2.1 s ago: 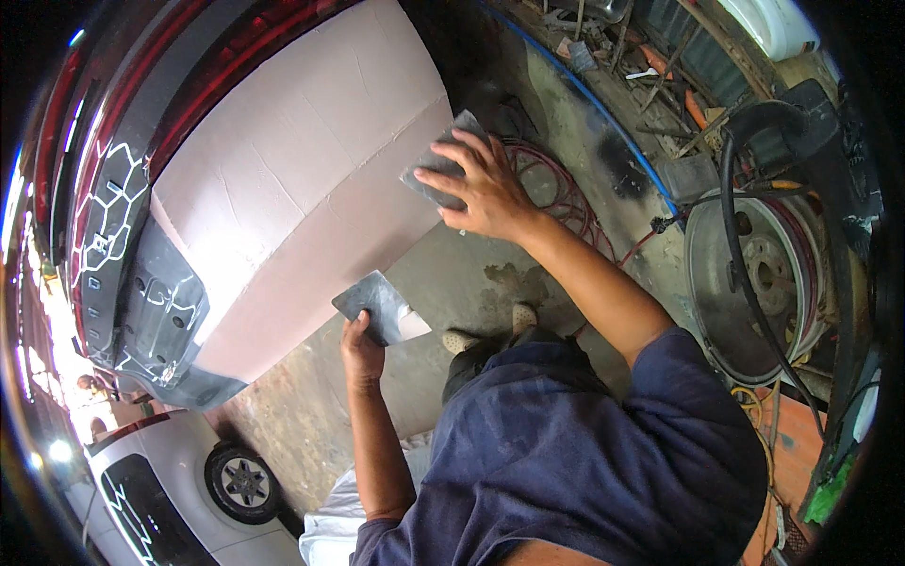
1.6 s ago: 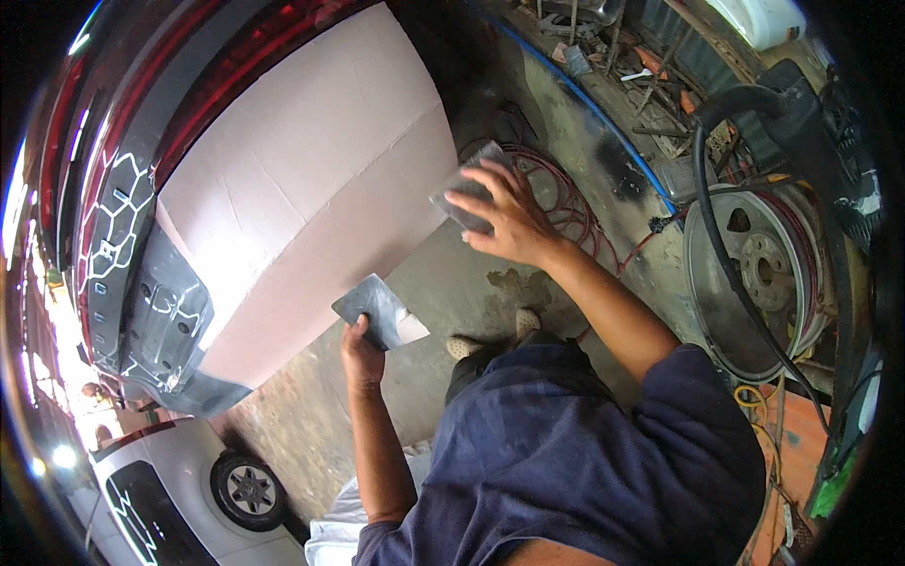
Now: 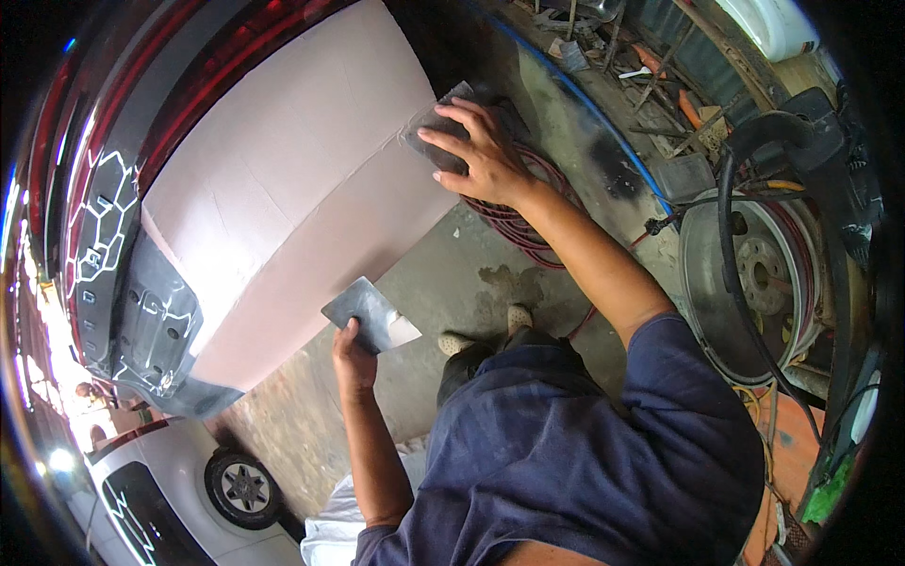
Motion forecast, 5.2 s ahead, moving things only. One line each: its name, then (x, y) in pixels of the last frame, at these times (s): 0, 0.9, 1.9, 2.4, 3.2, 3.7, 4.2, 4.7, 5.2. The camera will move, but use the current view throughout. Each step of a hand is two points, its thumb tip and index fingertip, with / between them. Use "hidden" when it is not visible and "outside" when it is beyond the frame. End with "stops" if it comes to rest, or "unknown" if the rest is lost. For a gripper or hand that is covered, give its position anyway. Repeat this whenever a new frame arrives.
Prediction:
square metal putty spreader with pink filler: (371, 316) (370, 314) (369, 313) (369, 313) (427, 301) (374, 316) (325, 351) (325, 356) (331, 359)
gray metal putty spreader: (445, 132) (448, 156) (450, 129) (468, 186) (486, 325) (440, 333) (427, 158) (422, 149) (454, 208)
right hand: (442, 178)/(423, 139) (449, 205)/(424, 171) (442, 169)/(428, 126) (469, 228)/(449, 197) (505, 379)/(473, 333) (462, 376)/(428, 341) (422, 206)/(401, 166) (415, 198)/(393, 160) (451, 248)/(429, 219)

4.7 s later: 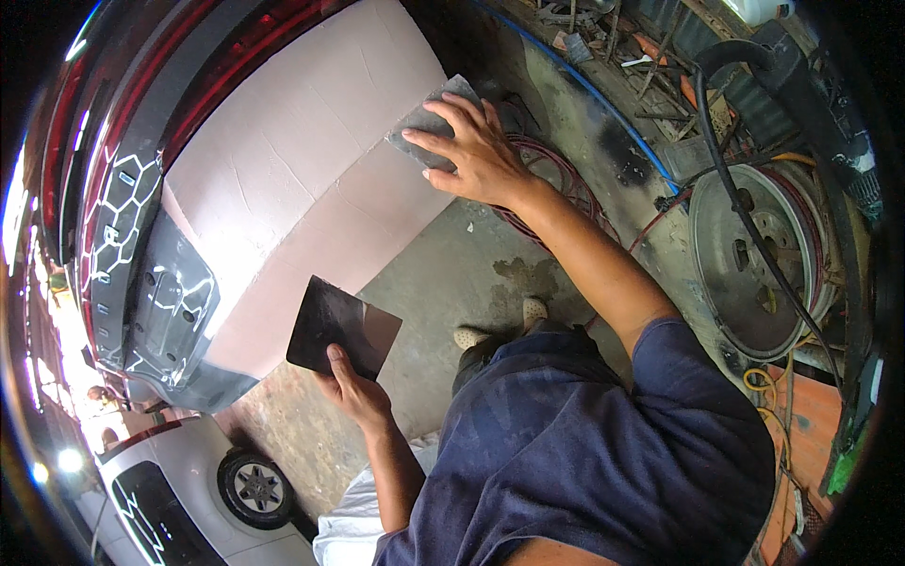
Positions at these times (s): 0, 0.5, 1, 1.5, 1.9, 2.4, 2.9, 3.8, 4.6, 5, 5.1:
square metal putty spreader with pink filler: (342, 330) (348, 333) (354, 337) (354, 338) (355, 335) (370, 322) (445, 265) (343, 310) (381, 355) stops
gray metal putty spreader: (437, 127) (469, 187) (450, 185) (421, 148) (430, 160) (483, 243) (500, 308) (493, 301) (397, 166) (394, 162) (401, 167)
left hand: (329, 348)/(317, 330) (332, 351)/(324, 334) (341, 355)/(329, 336) (341, 357)/(332, 340) (340, 353)/(333, 337) (353, 336)/(352, 318) (428, 268)/(434, 256) (325, 325)/(322, 302) (367, 361)/(371, 348) stops
right hand: (431, 175)/(410, 138) (467, 227)/(444, 197) (447, 233)/(427, 192) (413, 196)/(393, 154) (424, 207)/(400, 168) (485, 270)/(476, 230) (512, 326)/(487, 295) (500, 318)/(494, 285) (399, 194)/(363, 186) (396, 190)/(358, 184) (401, 197)/(365, 190)

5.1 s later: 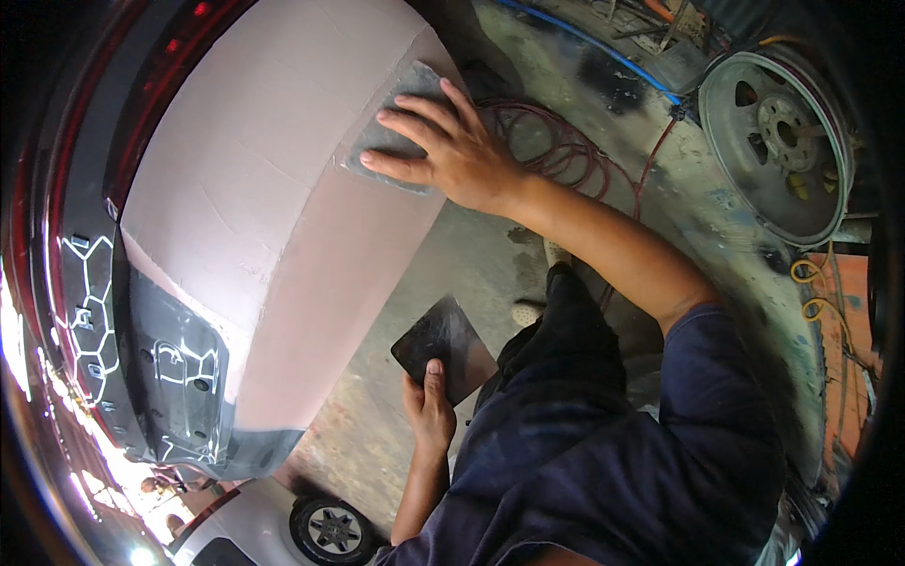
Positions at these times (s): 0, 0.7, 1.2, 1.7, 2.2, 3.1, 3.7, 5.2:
square metal putty spreader with pink filler: (443, 352) (453, 347) (452, 352) (448, 346) (460, 341) (460, 340) (469, 331) (481, 317)
gray metal putty spreader: (403, 127) (458, 168) (394, 122) (449, 174) (466, 149) (459, 160) (463, 105) (463, 76)
left hand: (430, 365)/(430, 349) (439, 359)/(440, 343) (440, 363)/(439, 346) (437, 356)/(437, 341) (447, 351)/(447, 339) (449, 350)/(446, 337) (457, 343)/(455, 330) (468, 328)/(463, 314)
right hand: (413, 163)/(368, 164) (469, 202)/(425, 196) (408, 157)/(357, 162) (460, 206)/(420, 203) (478, 184)/(435, 178) (462, 193)/(428, 190) (474, 141)/(430, 133) (473, 111)/(440, 103)

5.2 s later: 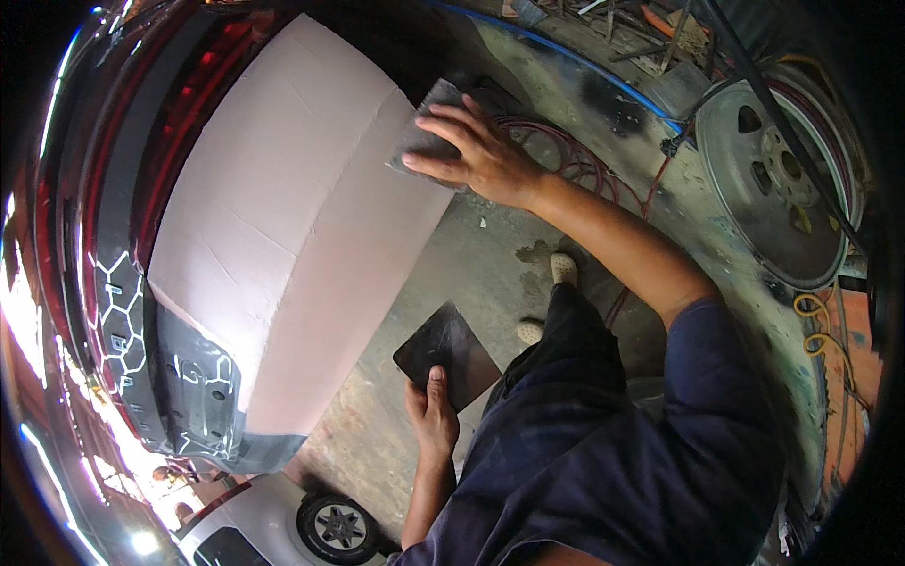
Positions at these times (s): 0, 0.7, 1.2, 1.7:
square metal putty spreader with pink filler: (447, 358) (448, 352) (447, 334) (481, 299)
gray metal putty spreader: (434, 136) (429, 135) (534, 239) (553, 294)
left hand: (433, 368)/(434, 353) (436, 364)/(436, 349) (431, 339)/(435, 330) (452, 300)/(454, 287)
right hand: (446, 168)/(410, 167) (445, 164)/(409, 162) (544, 258)/(516, 237) (569, 313)/(539, 300)

